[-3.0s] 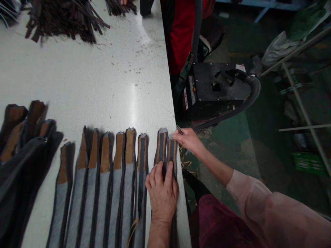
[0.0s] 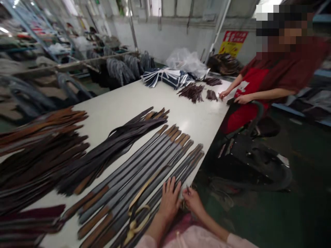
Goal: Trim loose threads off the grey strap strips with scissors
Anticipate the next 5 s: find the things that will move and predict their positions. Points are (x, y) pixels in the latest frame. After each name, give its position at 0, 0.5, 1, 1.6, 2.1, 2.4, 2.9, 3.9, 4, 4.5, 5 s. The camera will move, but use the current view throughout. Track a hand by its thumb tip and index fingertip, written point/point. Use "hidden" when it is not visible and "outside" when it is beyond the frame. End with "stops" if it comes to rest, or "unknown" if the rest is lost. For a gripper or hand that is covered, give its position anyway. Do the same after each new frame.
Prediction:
small thread snips: (187, 190) (184, 160) (181, 147) (182, 147) hidden hidden hidden (160, 177) (153, 183) (147, 190) (146, 191)
grey strap strip with brown ends: (158, 180) (158, 180) (157, 181) (162, 182) (157, 186) (157, 187) (158, 188) (151, 193) (150, 196) (149, 199) (148, 201)
long yellow backing ribbon: (140, 203) (146, 195) (140, 202) (134, 209) (140, 226) (141, 225) (143, 222) outside outside outside outside
left hand: (179, 201)/(181, 185) (146, 191)/(148, 183) (170, 166)/(171, 165) (161, 178)/(162, 184) (144, 198)/(142, 207) (144, 197)/(143, 207) (142, 198)/(142, 207) outside outside unknown
right hand: (181, 192)/(183, 195) (182, 160)/(182, 162) (181, 150)/(182, 152) (181, 150)/(182, 151) (180, 150)/(182, 152) (179, 154)/(182, 152) (163, 176)/(164, 177) (157, 185)/(160, 181) (152, 189)/(154, 186) (143, 200)/(148, 196) (141, 202)/(146, 198)

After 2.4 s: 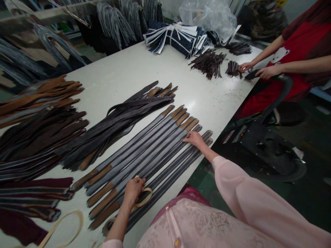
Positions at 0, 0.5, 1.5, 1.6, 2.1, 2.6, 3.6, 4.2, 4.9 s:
small thread snips: hidden hidden (162, 162) (154, 167) (148, 173) (147, 174) (190, 183) (140, 195) (149, 174)
grey strap strip with brown ends: (159, 170) (160, 171) (152, 175) (151, 177) (150, 180) (149, 182) (157, 175) (145, 188) (147, 179)
long yellow backing ribbon: (143, 196) (142, 200) (72, 241) (68, 246) outside outside stops
left hand: (145, 178)/(144, 187) (143, 180)/(143, 188) (83, 232)/(87, 229) (82, 235)/(85, 231) unknown
right hand: (184, 140)/(188, 138) (165, 162)/(166, 161) (158, 169)/(162, 165) (153, 172)/(155, 170) (144, 181)/(149, 178) (142, 183)/(147, 180) (172, 188)/(171, 190) (137, 197)/(137, 198) (146, 177)/(148, 177)

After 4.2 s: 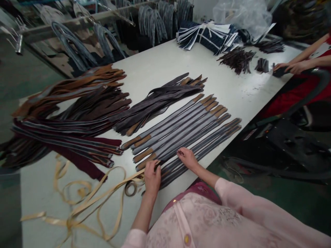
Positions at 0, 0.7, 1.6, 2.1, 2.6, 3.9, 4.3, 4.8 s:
small thread snips: (180, 153) (184, 142) (184, 142) (188, 135) (189, 135) (173, 147) (155, 160) (154, 161)
grey strap strip with brown ends: (183, 150) (181, 146) (185, 148) (188, 139) (186, 139) (179, 145) (179, 149) (178, 149)
long yellow backing ribbon: (106, 196) (106, 196) (106, 196) (106, 196) (106, 196) (80, 202) (78, 203) (69, 212)
left hand: (159, 167)/(159, 161) (160, 164)/(160, 162) (149, 172)/(150, 175) (159, 167)/(161, 169) (151, 161)/(151, 164) (125, 183)/(125, 187) (122, 187)/(123, 190) (109, 194)/(111, 196)
right hand: (179, 154)/(177, 155) (181, 144)/(183, 145) (180, 146)/(184, 144) (185, 141)/(188, 138) (186, 140)/(189, 137) (169, 153)/(174, 149) (155, 164)/(156, 163) (149, 170)/(156, 164)

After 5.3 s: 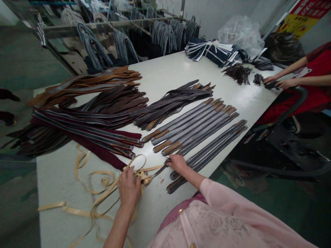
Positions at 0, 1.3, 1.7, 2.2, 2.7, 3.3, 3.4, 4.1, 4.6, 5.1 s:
small thread snips: (169, 159) (174, 155) (172, 160) (172, 163) (169, 162) (169, 161) (168, 162) (168, 160) (168, 160) (173, 160)
grey strap strip with brown ends: (199, 139) (205, 137) (206, 136) (206, 136) (205, 136) stops
left hand: (138, 175)/(137, 168) (162, 163)/(161, 168) (165, 159)/(165, 163) (164, 160)/(163, 164) (165, 161)/(165, 165) (163, 160)/(161, 165) (163, 161)/(161, 166) (160, 157)/(159, 162) (166, 158)/(164, 164) (161, 150)/(161, 156)
right hand: (168, 163)/(170, 161) (175, 157)/(173, 155) (177, 162)/(175, 161) (175, 166)/(174, 162) (172, 165)/(172, 163) (171, 165)/(170, 161) (170, 165)/(170, 162) (171, 164)/(170, 161) stops

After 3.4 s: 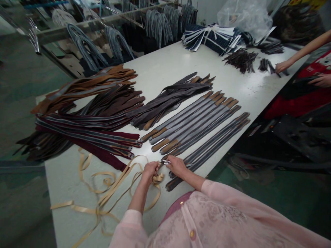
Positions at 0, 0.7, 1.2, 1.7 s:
left hand: (160, 161)/(158, 167) (158, 158)/(156, 163) (163, 159)/(161, 165) (157, 151)/(157, 157)

